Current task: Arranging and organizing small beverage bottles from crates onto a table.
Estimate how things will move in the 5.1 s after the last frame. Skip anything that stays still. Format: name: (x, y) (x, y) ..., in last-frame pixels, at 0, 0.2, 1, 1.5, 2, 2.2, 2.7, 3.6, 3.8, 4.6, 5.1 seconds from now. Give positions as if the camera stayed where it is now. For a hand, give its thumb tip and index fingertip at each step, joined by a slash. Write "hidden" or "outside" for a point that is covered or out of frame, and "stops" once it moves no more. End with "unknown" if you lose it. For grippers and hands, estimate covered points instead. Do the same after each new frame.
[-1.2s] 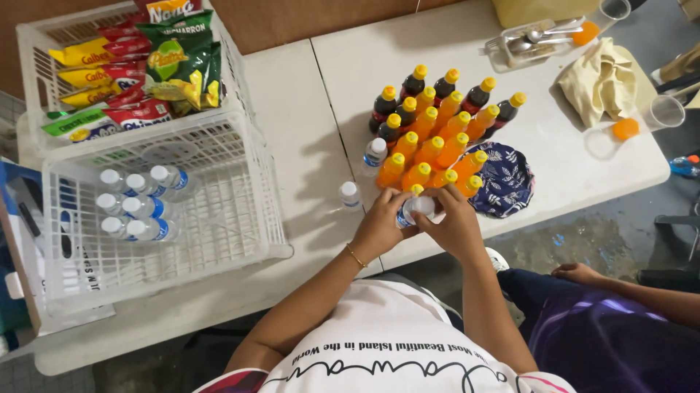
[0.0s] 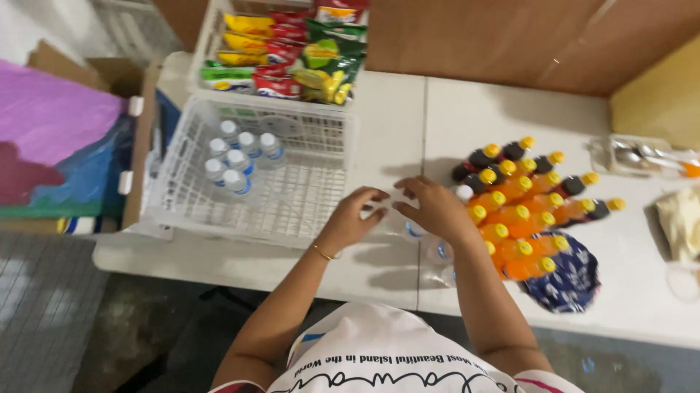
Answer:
small white-capped water bottle: (238, 183) (238, 183) (253, 180) (274, 149) (489, 200) (544, 243) (517, 279) (491, 274) stops
left hand: (384, 213)/(386, 195) (313, 187)/(307, 166) (259, 194)/(249, 181) (279, 169)/(271, 133) (479, 218)/(492, 181) (531, 247)/(550, 226) (520, 294)/(529, 278) (502, 257)/(511, 247) (446, 209)/(453, 200) (216, 179)/(203, 166) (236, 188)/(227, 176)
right hand: (398, 209)/(400, 189) (320, 180)/(316, 160) (249, 186)/(246, 169) (282, 157)/(284, 136) (483, 206)/(505, 181) (535, 246)/(561, 230) (516, 281)/(531, 269) (522, 252)/(528, 245) (484, 210)/(485, 199) (229, 181)/(219, 164) (225, 181)/(220, 168)

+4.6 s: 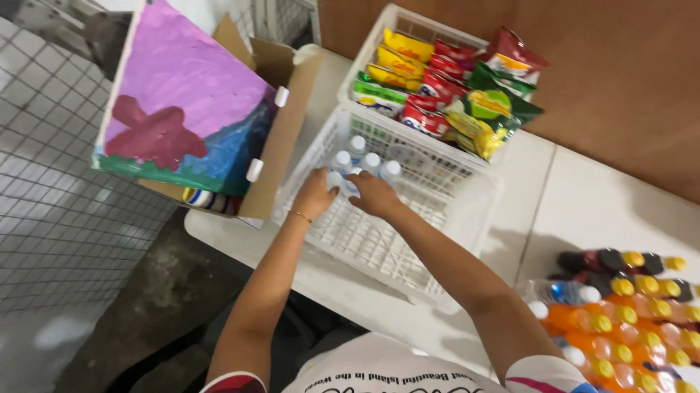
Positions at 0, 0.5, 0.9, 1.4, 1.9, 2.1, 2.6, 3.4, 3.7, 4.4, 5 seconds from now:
small white-capped water bottle: (337, 183) (342, 186) (369, 196) (601, 328) outside outside outside outside stops
small white-capped water bottle: (355, 176) (355, 176) (355, 176) (355, 176) (355, 176) (355, 176) (355, 176) (355, 176) (355, 176) (346, 174) (434, 170)
small white-capped water bottle: (389, 174) (389, 174) (389, 174) (389, 174) (389, 174) (389, 174) (389, 174) (389, 174) (389, 174) (379, 169) (442, 197)
left hand: (337, 189)/(327, 172) (344, 200)/(336, 183) (374, 216)/(374, 179) (571, 345)/(600, 290) outside outside outside (576, 309)/(590, 251) (424, 206)/(413, 159) (354, 184)/(356, 172) (441, 178)/(442, 164)
right hand: (353, 199)/(348, 178) (340, 193)/(339, 178) (372, 201)/(377, 179) (601, 324)/(624, 302) outside outside outside (595, 292)/(613, 277) (430, 196)/(431, 174) (379, 176)/(381, 162) (456, 202)/(456, 181)

